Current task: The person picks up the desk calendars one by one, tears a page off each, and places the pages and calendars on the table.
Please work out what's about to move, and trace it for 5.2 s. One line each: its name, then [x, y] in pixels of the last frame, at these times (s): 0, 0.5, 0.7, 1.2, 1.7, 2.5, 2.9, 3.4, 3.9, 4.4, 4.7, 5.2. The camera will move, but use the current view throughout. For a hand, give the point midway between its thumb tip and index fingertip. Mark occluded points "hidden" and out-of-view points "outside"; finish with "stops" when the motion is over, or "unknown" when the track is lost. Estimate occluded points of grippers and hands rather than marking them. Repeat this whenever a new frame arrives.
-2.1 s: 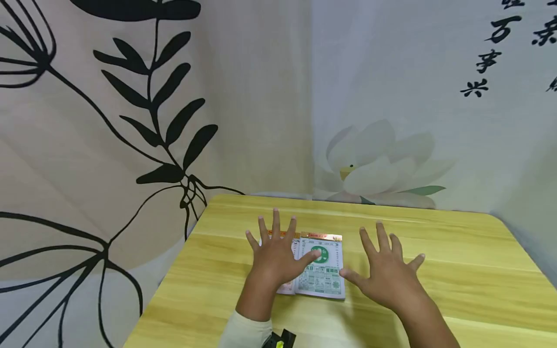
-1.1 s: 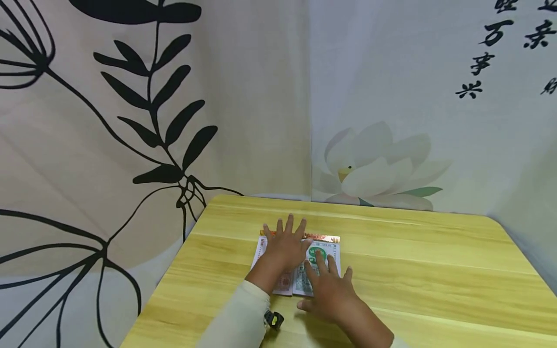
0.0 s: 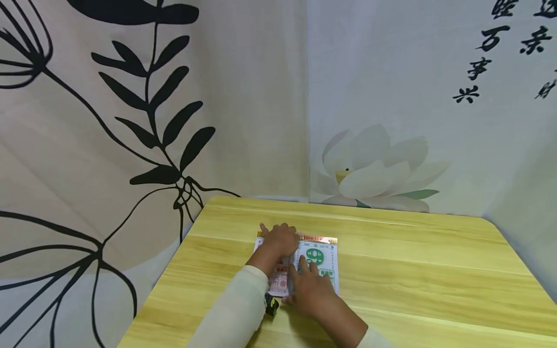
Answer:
green-print tear-off calendar: [316, 266] [316, 266] [316, 266] [316, 266] [317, 267] [319, 262] [319, 259] [322, 256] [327, 254] stops
left hand: [292, 231] [293, 232] [296, 233] [295, 235] [298, 234] [304, 227] [300, 224] [301, 221] [301, 219] [300, 218] [298, 219] [295, 219]
right hand: [281, 281] [280, 285] [282, 285] [292, 280] [294, 279] [296, 283] [299, 281] [303, 275] [304, 271] [304, 268] [305, 269] [308, 262]

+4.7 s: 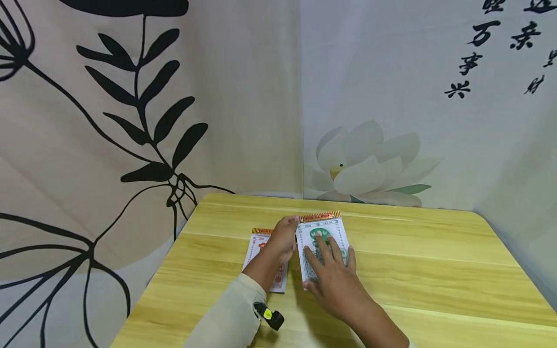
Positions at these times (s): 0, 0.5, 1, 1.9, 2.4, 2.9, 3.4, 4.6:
right hand: [299, 265] [302, 258] [322, 246] [334, 245] [323, 247] [308, 250] stops

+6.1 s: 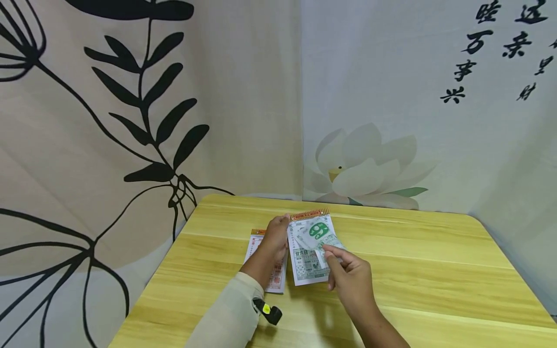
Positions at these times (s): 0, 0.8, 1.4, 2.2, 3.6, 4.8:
green-print tear-off calendar: [312, 248] [310, 246] [314, 249] [326, 253] [365, 276] [372, 277]
green number 9 calendar page: [325, 240] [345, 242] [348, 250] [367, 252] [420, 255] [425, 272]
left hand: [283, 215] [281, 214] [286, 217] [299, 221] [335, 236] [346, 239]
right hand: [319, 250] [328, 248] [337, 247] [369, 246] [415, 241] [405, 278]

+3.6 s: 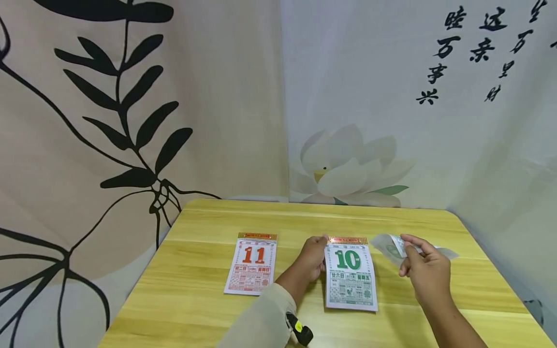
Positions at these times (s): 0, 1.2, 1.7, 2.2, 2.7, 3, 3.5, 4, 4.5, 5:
green number 9 calendar page: [400, 250] [407, 267] [403, 272] [400, 277] stops
left hand: [320, 236] [332, 238] [330, 241] [316, 240] [294, 236] [277, 229] [260, 232] [237, 228] [242, 232] [243, 236]
right hand: [396, 238] [388, 274] [384, 287] [386, 294] [387, 294] [387, 297] [369, 295] [333, 284] [299, 280] [290, 275]

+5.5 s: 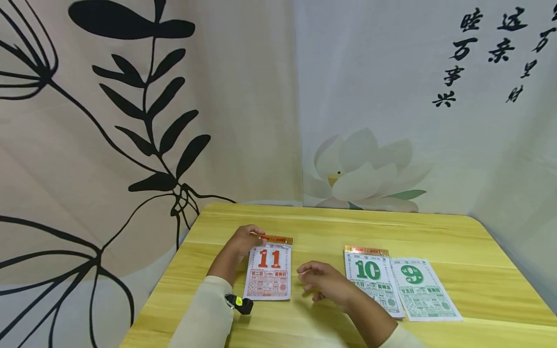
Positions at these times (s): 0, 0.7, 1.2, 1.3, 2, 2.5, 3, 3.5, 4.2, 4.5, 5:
red-print tear-off calendar: [269, 268] [275, 261] [276, 258] [277, 256] [282, 246] [290, 244] [293, 244] [294, 244] [294, 243] [296, 243] [295, 239]
left hand: [260, 237] [262, 228] [260, 224] [260, 223] [260, 217] [264, 218] [267, 217] [269, 218] [268, 218] [270, 217] [273, 214]
right hand: [293, 274] [288, 271] [287, 270] [288, 269] [292, 262] [287, 264] [280, 268] [279, 270] [281, 266] [286, 264] [293, 267]

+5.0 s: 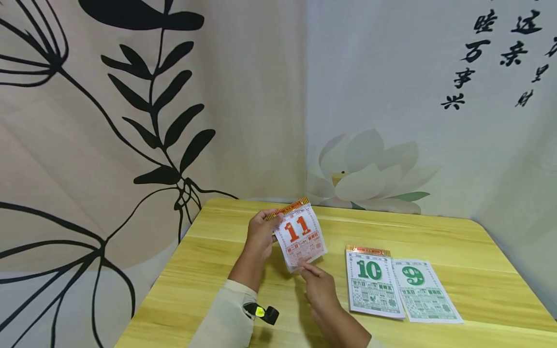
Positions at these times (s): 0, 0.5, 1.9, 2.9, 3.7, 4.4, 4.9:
right hand: [295, 264] [298, 267] [305, 256] [316, 254] [290, 254] [285, 257] [286, 257]

